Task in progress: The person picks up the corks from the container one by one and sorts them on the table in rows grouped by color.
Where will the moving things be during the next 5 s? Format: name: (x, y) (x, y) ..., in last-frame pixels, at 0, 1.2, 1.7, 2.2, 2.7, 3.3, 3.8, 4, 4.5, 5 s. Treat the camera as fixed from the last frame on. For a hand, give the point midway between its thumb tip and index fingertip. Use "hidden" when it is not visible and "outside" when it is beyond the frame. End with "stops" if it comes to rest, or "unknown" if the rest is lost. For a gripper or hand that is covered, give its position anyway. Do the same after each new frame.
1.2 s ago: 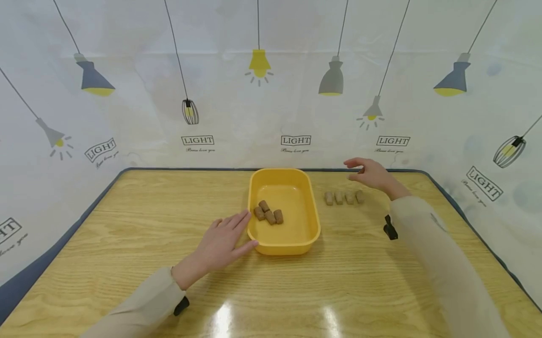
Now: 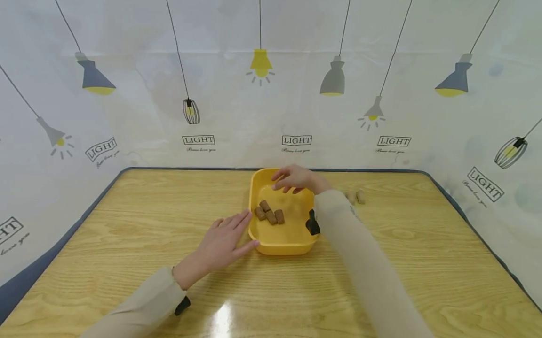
dark brown cork: (279, 217) (280, 217) (279, 216) (278, 214) (276, 200) (287, 189) (304, 187) (311, 187) (325, 196) (331, 210)
right hand: (274, 183) (280, 211) (281, 215) (281, 214) (277, 201) (288, 190) (301, 186) (308, 186) (323, 195) (330, 207)

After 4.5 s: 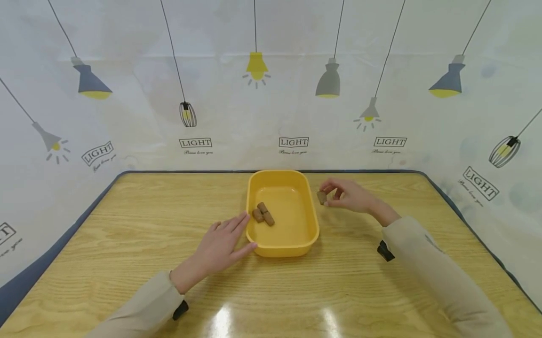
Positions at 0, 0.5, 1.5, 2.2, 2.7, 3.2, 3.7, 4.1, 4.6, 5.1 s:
dark brown cork: (322, 197) (328, 211) (332, 219) stops
right hand: (320, 196) (327, 208) (330, 216) (330, 209) (312, 185) (273, 181) (259, 196) (258, 208) (259, 212) (259, 213)

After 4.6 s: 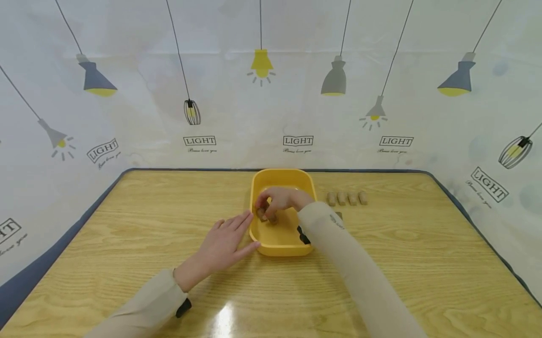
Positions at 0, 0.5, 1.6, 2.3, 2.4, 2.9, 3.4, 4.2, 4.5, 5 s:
dark brown cork: (262, 215) (261, 214) (273, 187) (308, 185) (312, 186) (332, 195) (348, 207) (350, 218) stops
right hand: (263, 211) (262, 212) (273, 185) (305, 183) (310, 184) (330, 192) (344, 203) (347, 212) (346, 213) (347, 205)

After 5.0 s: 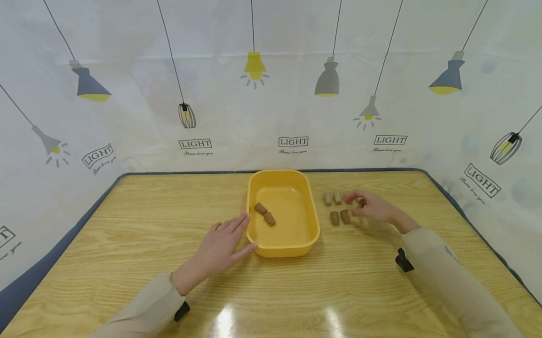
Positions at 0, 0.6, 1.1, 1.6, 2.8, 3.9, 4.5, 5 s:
dark brown cork: (261, 208) (261, 208) (261, 208) (261, 208) (260, 207) (279, 181) (305, 183) (328, 191)
right hand: (343, 204) (311, 181) (273, 180) (259, 193) (260, 207) (279, 183) (303, 184) (326, 191)

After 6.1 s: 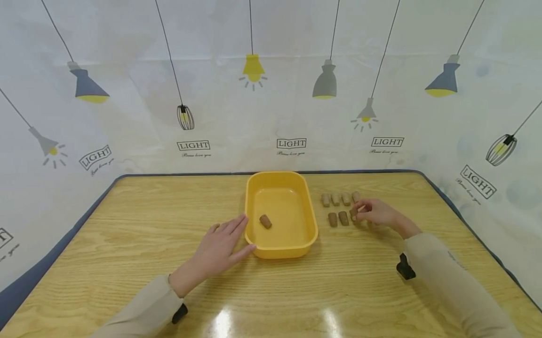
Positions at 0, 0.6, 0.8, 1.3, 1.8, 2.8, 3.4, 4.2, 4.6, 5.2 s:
right hand: (350, 211) (350, 212) (350, 212) (351, 210) (342, 189) (272, 184) (262, 198) (268, 218) (268, 221) (270, 210)

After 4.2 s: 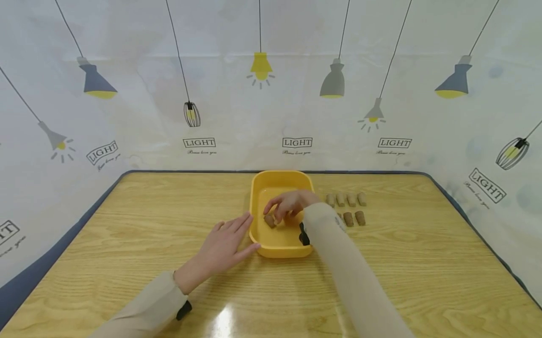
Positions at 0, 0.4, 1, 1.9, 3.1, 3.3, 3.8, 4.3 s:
dark brown cork: (270, 221) (269, 219) (273, 210) (301, 194) (368, 203) (373, 206) (374, 215) (372, 217)
right hand: (272, 217) (272, 220) (275, 209) (301, 194) (365, 202) (368, 204) (369, 212) (367, 214)

